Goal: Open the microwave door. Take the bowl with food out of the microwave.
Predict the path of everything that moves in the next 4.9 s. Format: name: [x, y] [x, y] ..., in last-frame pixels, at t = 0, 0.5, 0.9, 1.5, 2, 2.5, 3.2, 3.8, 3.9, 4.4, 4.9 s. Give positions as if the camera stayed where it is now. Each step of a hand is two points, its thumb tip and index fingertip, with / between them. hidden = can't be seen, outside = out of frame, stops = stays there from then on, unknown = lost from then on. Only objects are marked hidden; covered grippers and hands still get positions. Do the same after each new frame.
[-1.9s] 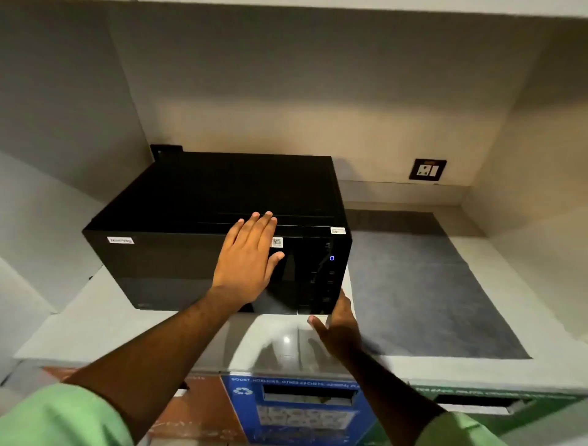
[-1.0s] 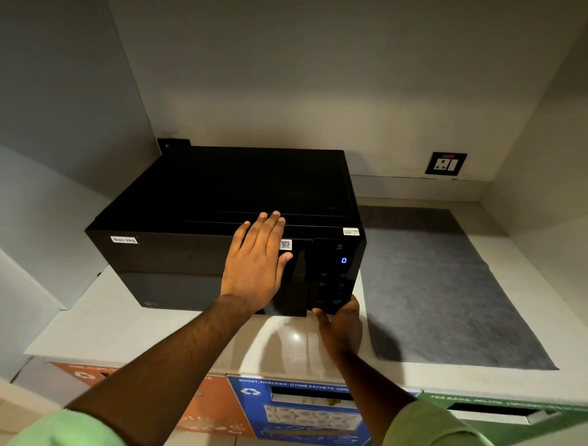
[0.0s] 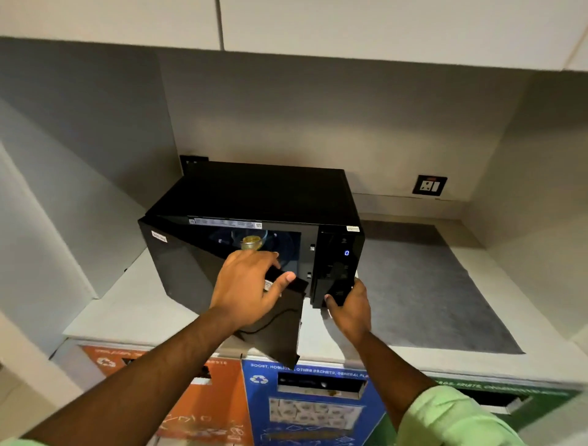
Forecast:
black microwave door: [219, 287] [188, 325] [131, 345] [115, 342] [113, 278] stops
glass bowl with yellow food: [251, 240] [251, 240] [251, 240] [251, 240] [251, 240] [251, 240] [251, 240] [251, 241] [251, 241] [248, 255] [242, 283]
left hand: [288, 271]/[275, 267] [206, 261]/[184, 245] [144, 283]/[117, 252] [100, 300]/[99, 251] [179, 288]/[159, 250] [224, 254]/[215, 252] [225, 222]/[229, 225] [233, 224]/[246, 226] [232, 225]/[245, 225] [228, 240]/[241, 238] [221, 268]/[232, 261]
right hand: [328, 298]/[348, 279] [332, 281]/[349, 256] [326, 273]/[347, 252] [324, 277]/[354, 254] [297, 298]/[310, 299] [247, 273]/[260, 262] [267, 217]/[269, 220] [266, 222]/[255, 224] [265, 224]/[253, 225] [264, 239]/[255, 237] [256, 264]/[250, 259]

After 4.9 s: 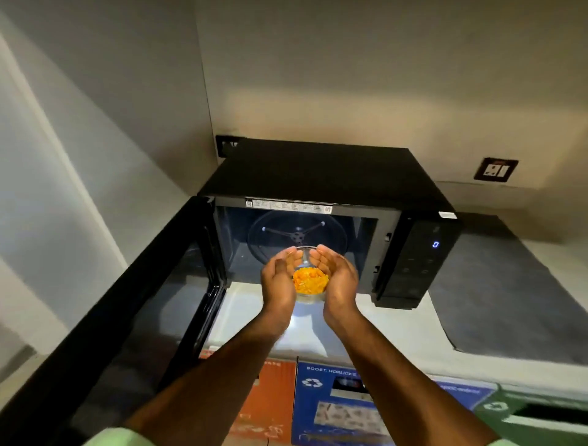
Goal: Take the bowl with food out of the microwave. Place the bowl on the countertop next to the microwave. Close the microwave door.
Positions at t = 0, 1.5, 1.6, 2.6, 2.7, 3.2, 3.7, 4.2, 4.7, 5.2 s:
glass bowl with yellow food: [310, 277] outside outside [527, 293] [526, 292] [515, 292] stops
left hand: [283, 258]/[294, 251] [542, 309]/[560, 304] [547, 307]/[563, 302] [519, 273]/[518, 275] [521, 267]/[517, 271] [500, 268]/[494, 266] [511, 271]/[504, 270] [521, 291]/[498, 283] [503, 321]/[466, 304] [337, 308]/[308, 273]
right hand: [325, 255]/[317, 249] outside/[582, 306] outside/[586, 304] [535, 281]/[525, 283] [534, 278]/[523, 280] [538, 278]/[523, 276] [551, 283]/[535, 282] [561, 308]/[564, 316] [527, 312]/[529, 289] [436, 272]/[447, 235]

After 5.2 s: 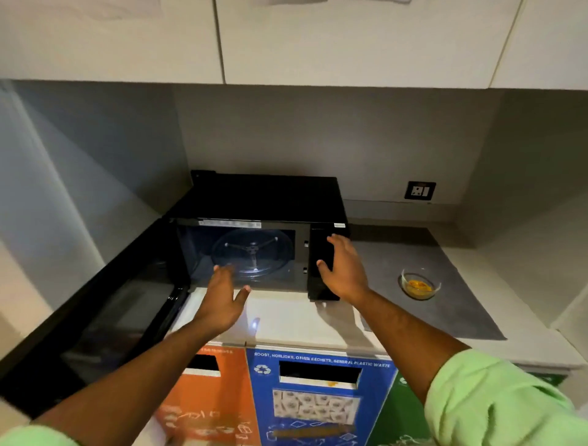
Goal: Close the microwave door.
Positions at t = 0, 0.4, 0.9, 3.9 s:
black microwave door: [115, 313] [126, 328] [127, 327] [240, 267]
left hand: [247, 288]/[232, 267] [150, 279]/[135, 255] [98, 286]/[90, 296] [249, 231]/[229, 241]
right hand: [319, 263]/[330, 238] [307, 249]/[317, 226] [306, 256]/[316, 226] [314, 240]/[315, 222]

